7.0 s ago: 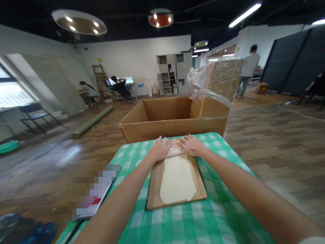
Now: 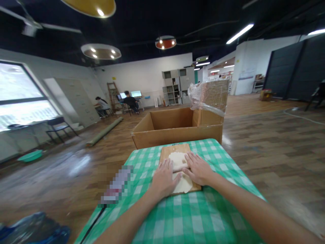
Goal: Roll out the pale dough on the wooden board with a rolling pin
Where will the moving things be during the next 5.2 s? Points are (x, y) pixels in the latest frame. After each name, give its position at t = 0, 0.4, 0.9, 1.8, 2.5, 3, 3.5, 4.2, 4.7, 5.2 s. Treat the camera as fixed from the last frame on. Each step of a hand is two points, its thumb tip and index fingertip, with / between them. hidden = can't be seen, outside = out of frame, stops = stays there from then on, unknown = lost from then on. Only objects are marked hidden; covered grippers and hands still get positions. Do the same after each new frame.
pale wooden rolling pin: (179, 168) (179, 161) (177, 154) (179, 165) (177, 164) (174, 157) (180, 163) (180, 183) (179, 165) (179, 172)
left hand: (180, 174)/(174, 162) (177, 157)/(173, 150) (175, 148)/(175, 142) (178, 166)/(173, 159) unknown
right hand: (183, 170)/(185, 156) (180, 157)/(183, 150) (181, 147)/(179, 144) (184, 167)/(186, 157) (182, 164)/(185, 155) (177, 148)/(180, 144) (185, 161)/(187, 152) (189, 190)/(188, 172) (184, 161)/(182, 155) (183, 170)/(184, 163)

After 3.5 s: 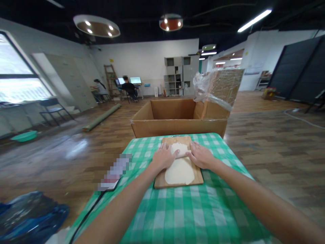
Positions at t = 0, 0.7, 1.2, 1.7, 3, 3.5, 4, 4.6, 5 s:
pale wooden rolling pin: (182, 155) (183, 176) (181, 158) (182, 164) (178, 156) (181, 170) (185, 183) (183, 162) (182, 156)
right hand: (187, 153)/(190, 144) (192, 184)/(192, 165) (186, 153)/(185, 147) (186, 163)/(186, 156) (182, 153)/(181, 146) (184, 177)/(188, 156) (195, 211)/(194, 178) (184, 159)/(185, 150) (186, 152)/(182, 147)

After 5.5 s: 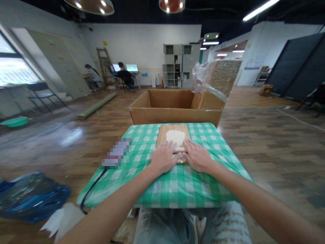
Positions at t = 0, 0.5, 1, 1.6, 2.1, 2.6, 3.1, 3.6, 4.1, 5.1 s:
pale wooden rolling pin: (179, 150) (178, 162) (181, 159) (182, 159) (181, 160) (180, 135) (183, 128) (182, 129) (184, 127) (191, 123)
pale dough sheet: (176, 144) (176, 144) (176, 144) (176, 144) (176, 144) (176, 144) (175, 150) (174, 151) (175, 148) (178, 140)
left hand: (180, 154)/(177, 144) (165, 167)/(170, 156) (163, 166)/(167, 159) (162, 167)/(167, 161) (164, 163)/(168, 158) (162, 134)/(163, 129) (173, 134)/(171, 130) (173, 136)/(171, 132) (177, 133)/(175, 132) (168, 148)/(173, 147)
right hand: (183, 155)/(184, 143) (191, 173)/(185, 157) (191, 178)/(185, 159) (192, 177)/(184, 160) (189, 172)/(184, 156) (189, 140)/(189, 140) (186, 134)/(187, 136) (186, 136)/(188, 138) (188, 134)/(190, 135) (193, 130)/(195, 132)

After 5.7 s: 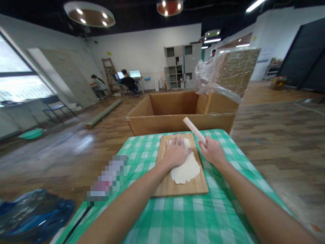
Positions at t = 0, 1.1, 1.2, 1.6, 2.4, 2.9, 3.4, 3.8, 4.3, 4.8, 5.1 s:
pale wooden rolling pin: (197, 133) (198, 142) (199, 142) (201, 143) (198, 145) (197, 145) (176, 154) (175, 158) (174, 144) (174, 141) (175, 146)
pale dough sheet: (184, 163) (183, 161) (184, 160) (183, 162) (180, 163) (179, 166) stops
left hand: (192, 149)/(184, 140) (187, 174)/(185, 157) (187, 174)/(185, 158) (183, 176)/(183, 160) (176, 165)/(173, 153) (173, 164)/(172, 156) (158, 151)/(160, 145) (170, 157)/(167, 148) (171, 136)/(169, 134) (172, 134)/(170, 132) (171, 142)/(168, 141)
right hand: (201, 143)/(204, 145) (192, 148)/(193, 147) (192, 148)/(193, 147) (194, 147)/(194, 147) (191, 149)/(191, 150) (191, 149)/(192, 151) (183, 159)/(188, 159) (180, 158)/(179, 148) (175, 136)/(182, 136) (175, 134)/(180, 132) (179, 142)/(182, 137)

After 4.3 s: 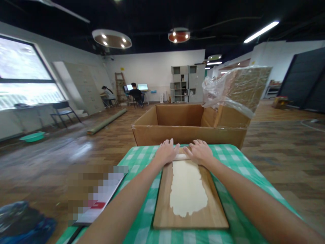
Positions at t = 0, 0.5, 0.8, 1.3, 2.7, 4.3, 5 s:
pale wooden rolling pin: (182, 157) (182, 154) (184, 160) (186, 173) (184, 160) (183, 157) (186, 175)
left hand: (179, 147)/(177, 145) (180, 146)/(178, 144) (181, 155)/(176, 153) (188, 182)/(176, 169) (180, 154)/(176, 151) (181, 150)/(179, 146) (177, 184)/(173, 177)
right hand: (185, 148)/(191, 148) (184, 146)/(189, 145) (188, 156)/(191, 150) (191, 182)/(195, 163) (190, 155)/(191, 151) unknown

